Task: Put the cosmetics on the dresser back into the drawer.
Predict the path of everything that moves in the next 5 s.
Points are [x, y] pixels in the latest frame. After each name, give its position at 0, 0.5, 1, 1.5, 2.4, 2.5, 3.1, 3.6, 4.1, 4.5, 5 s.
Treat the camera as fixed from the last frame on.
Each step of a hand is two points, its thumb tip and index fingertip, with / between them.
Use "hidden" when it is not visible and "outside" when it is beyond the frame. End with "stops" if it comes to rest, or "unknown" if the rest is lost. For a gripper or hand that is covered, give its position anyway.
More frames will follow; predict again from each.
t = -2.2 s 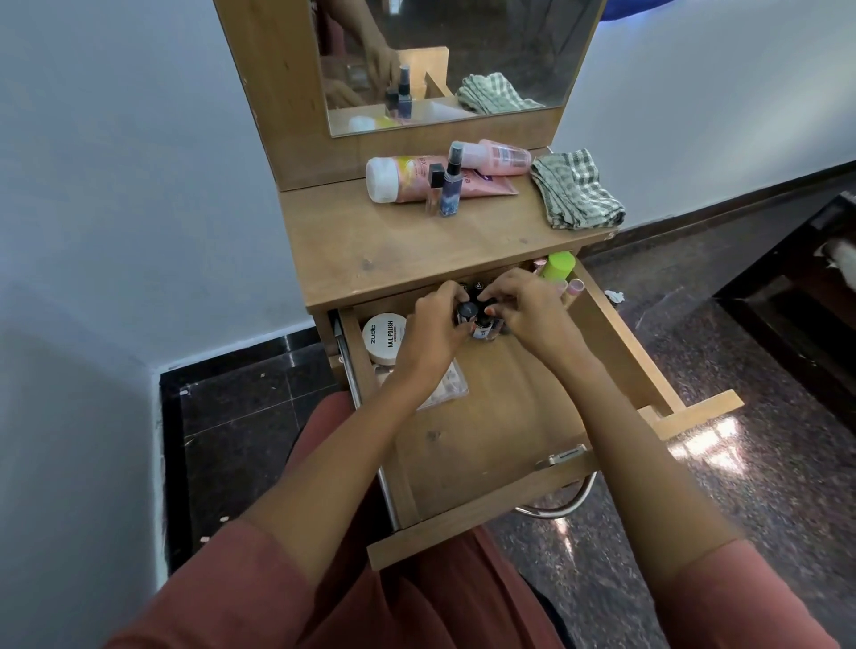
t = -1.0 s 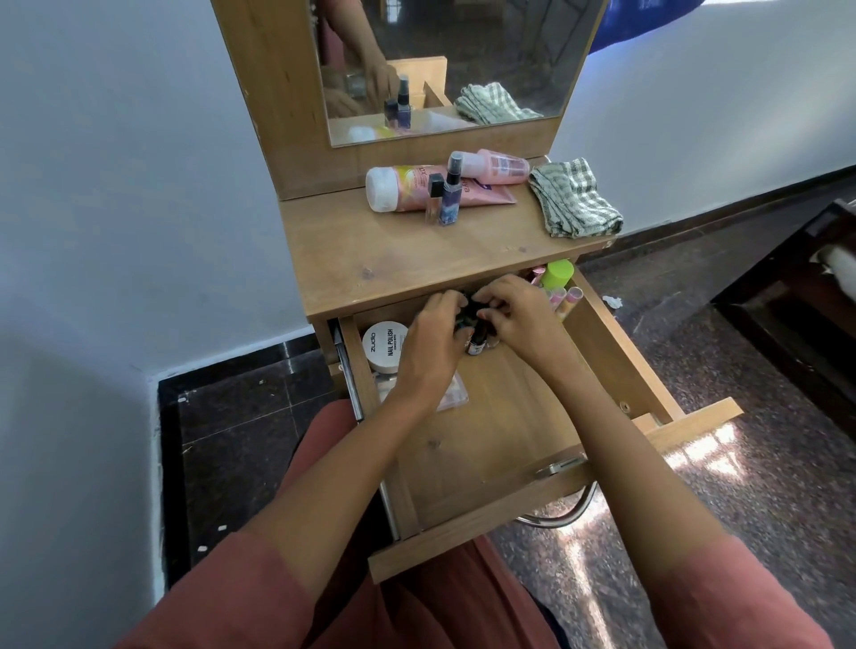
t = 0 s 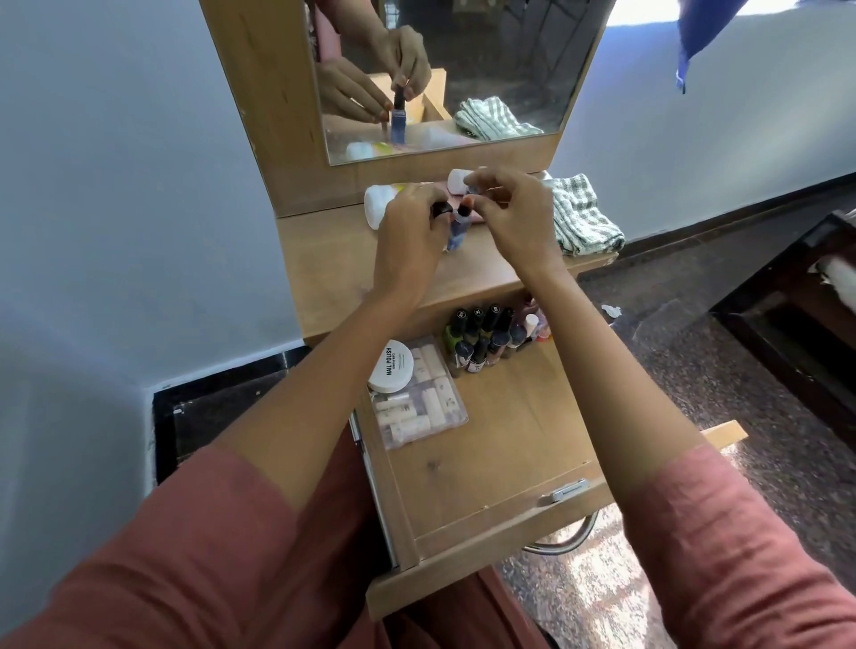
small peach bottle with black cap: [440, 219] [495, 272] [549, 326] [557, 335] hidden hidden [562, 333] stops
blue spray bottle: [459, 225] [524, 278] [573, 333] stops
large pink lotion tube: [425, 198] [425, 198] [425, 198] [425, 198] [425, 198] [425, 198] [425, 198] [442, 205] [429, 207] [419, 217] [462, 320]
small pink bottle with white cap: [480, 183] [480, 183] [480, 183] [480, 183] [480, 183] [480, 183] [480, 183] [487, 185] [476, 181] [469, 193] [514, 294]
left hand: [437, 213]/[448, 204] [502, 268]/[502, 249] [556, 328]/[557, 316] [560, 342]/[565, 329] [567, 336]/[567, 318] [568, 336]/[567, 320] [553, 268]/[557, 257] [408, 211]/[396, 172] [395, 221]/[376, 183] [386, 232]/[366, 193] [423, 346]/[402, 292]
right hand: [473, 200]/[467, 182] [541, 248]/[532, 228] [600, 316]/[583, 298] [598, 321]/[590, 309] [592, 327]/[585, 313] [592, 331]/[584, 309] [582, 266]/[578, 248] [503, 197]/[487, 166] [487, 192]/[471, 171] [481, 209]/[461, 178] [528, 313]/[495, 277]

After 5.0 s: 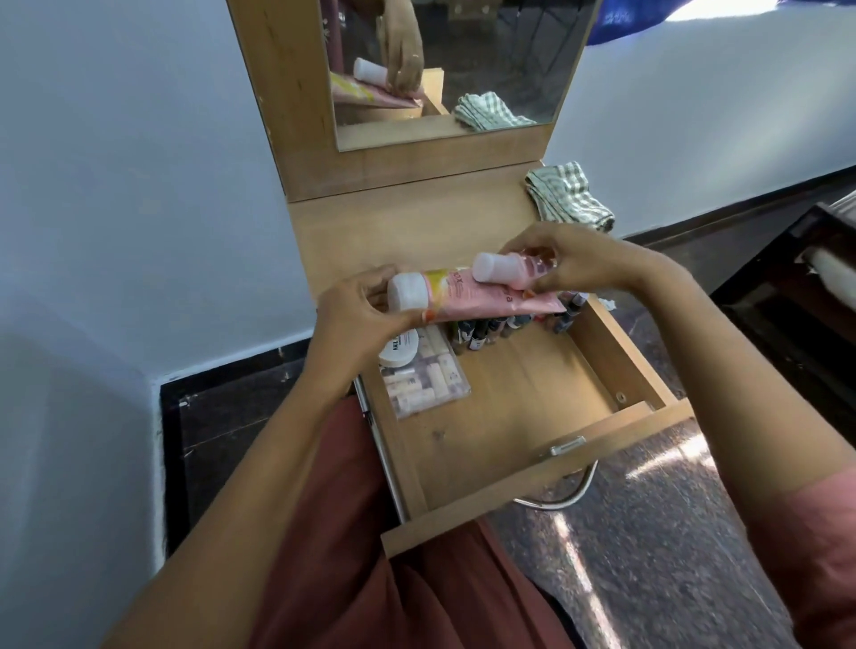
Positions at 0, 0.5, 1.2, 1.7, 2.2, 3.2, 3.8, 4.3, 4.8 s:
large pink lotion tube: [467, 294] [527, 380] [549, 411] [553, 416] [553, 411] [551, 412] [554, 413] [564, 407] [576, 434]
small pink bottle with white cap: [515, 270] [565, 353] [577, 376] [568, 372] [553, 344] [561, 353] [564, 355] [563, 359] [562, 374]
left hand: [432, 312]/[412, 265] [498, 398]/[484, 354] [520, 435]/[506, 403] [522, 445]/[514, 400] [538, 327]/[531, 344] [522, 373]/[526, 358] [527, 379]/[531, 363] [523, 434]/[513, 397] [564, 415]/[572, 397]
right hand: [528, 285]/[497, 254] [567, 375]/[543, 345] [585, 391]/[559, 359] [574, 392]/[552, 359] [552, 367]/[537, 334] [550, 392]/[534, 373] [553, 394]/[548, 382] [575, 365]/[570, 357] [624, 398]/[605, 383]

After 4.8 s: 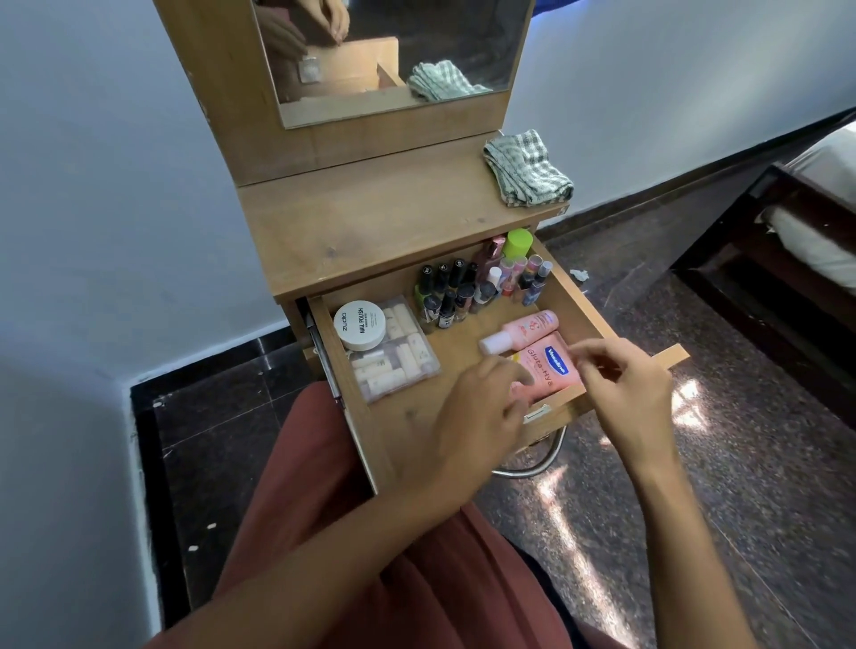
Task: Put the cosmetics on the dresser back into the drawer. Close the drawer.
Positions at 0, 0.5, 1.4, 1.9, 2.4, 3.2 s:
wooden drawer: [472, 373] [474, 369] [457, 342] [444, 297] [428, 272] [420, 264]
left hand: [523, 381]/[531, 364] [532, 493]/[537, 507] [491, 441]/[488, 456] [467, 383]/[466, 391] [432, 357]/[436, 354] [413, 297]/[417, 296]
right hand: [582, 361]/[564, 347] [553, 485]/[538, 459] [514, 432]/[514, 425] [491, 381]/[487, 372] [462, 332]/[458, 328] [443, 302]/[436, 296]

